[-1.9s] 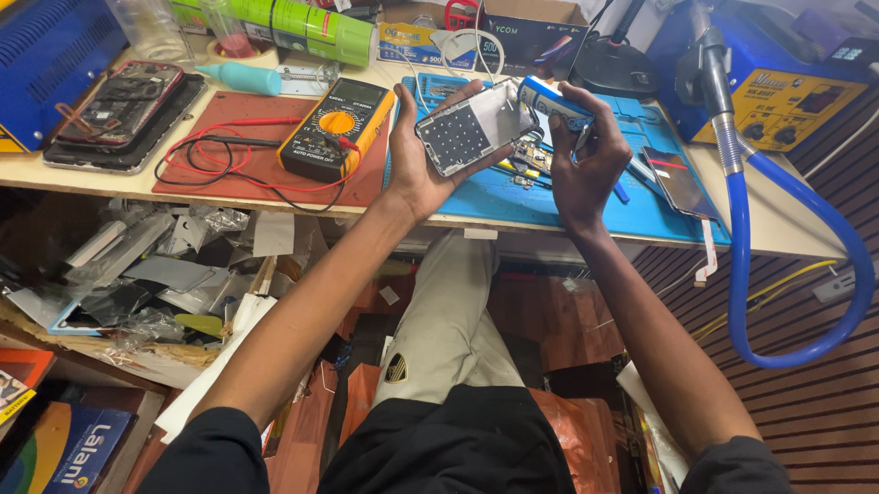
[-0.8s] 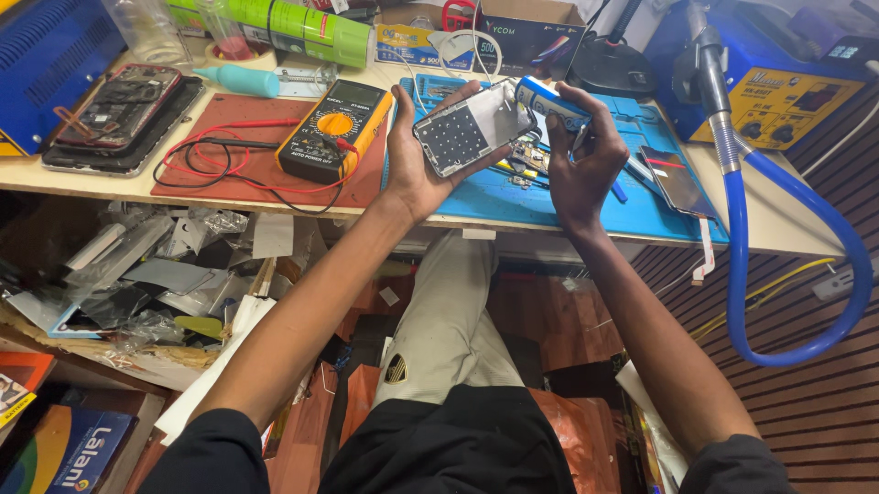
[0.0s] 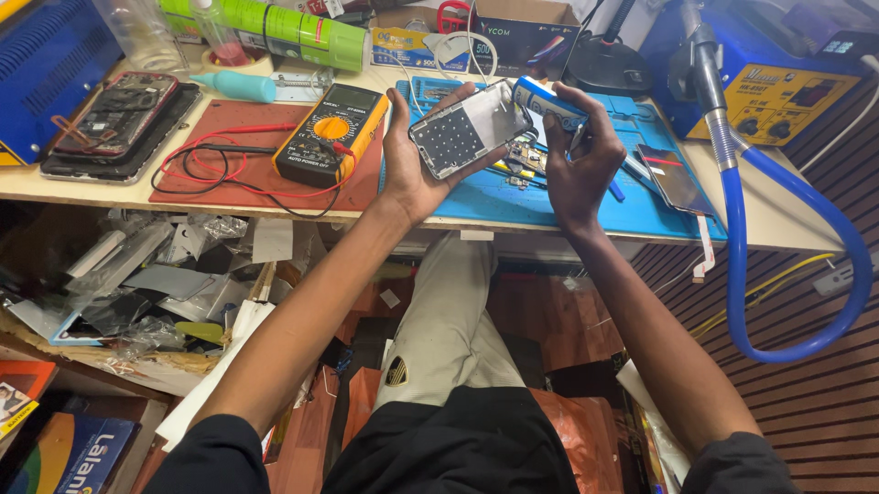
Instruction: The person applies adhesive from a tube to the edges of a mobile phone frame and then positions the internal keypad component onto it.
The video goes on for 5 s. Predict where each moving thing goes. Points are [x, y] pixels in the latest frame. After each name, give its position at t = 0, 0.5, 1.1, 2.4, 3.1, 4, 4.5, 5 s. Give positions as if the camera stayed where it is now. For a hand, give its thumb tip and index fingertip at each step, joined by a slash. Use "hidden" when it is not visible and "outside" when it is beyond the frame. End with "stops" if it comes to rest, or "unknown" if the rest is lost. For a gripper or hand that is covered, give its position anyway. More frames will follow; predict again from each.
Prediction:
silver and black phone frame: [468, 132] [469, 130] hidden [469, 131] [471, 133] [467, 155] [494, 156] [488, 155]
blue and white adhesive tube: [551, 107] [552, 107] [552, 108] [553, 108] [553, 107] [532, 112] [526, 112] [509, 121]
right hand: [546, 116]/[561, 88] [549, 115]/[564, 88] [546, 116]/[561, 88] [549, 115]/[564, 87] [548, 116]/[563, 88] [531, 123]/[547, 96] [528, 127]/[542, 97] [509, 137]/[518, 105]

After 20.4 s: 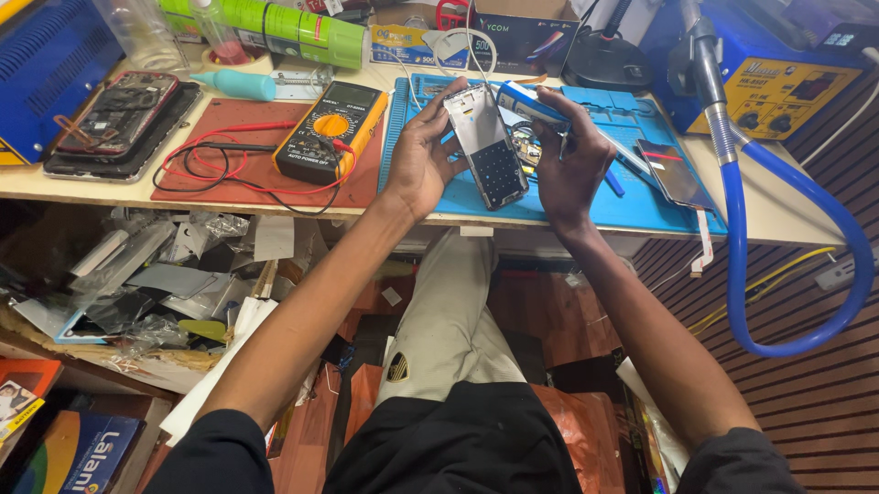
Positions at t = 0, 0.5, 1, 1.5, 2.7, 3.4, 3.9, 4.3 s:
silver and black phone frame: [486, 147] [486, 147] [487, 147] [486, 147] [491, 145] [468, 132] [473, 128] [477, 125]
blue and white adhesive tube: [536, 107] [537, 106] [536, 106] [532, 107] [506, 119] [496, 126] [488, 132] [484, 135]
left hand: [443, 110]/[461, 81] [444, 110]/[463, 80] [445, 111]/[463, 82] [437, 102]/[461, 85] [428, 91]/[484, 101] [421, 105]/[454, 94] [421, 98]/[466, 86] [425, 98]/[469, 83]
right hand: [535, 125]/[545, 91] [533, 124]/[545, 89] [533, 125]/[544, 88] [531, 125]/[543, 91] [513, 141]/[512, 106] [501, 145]/[505, 107] [493, 148]/[496, 113] [491, 151]/[489, 114]

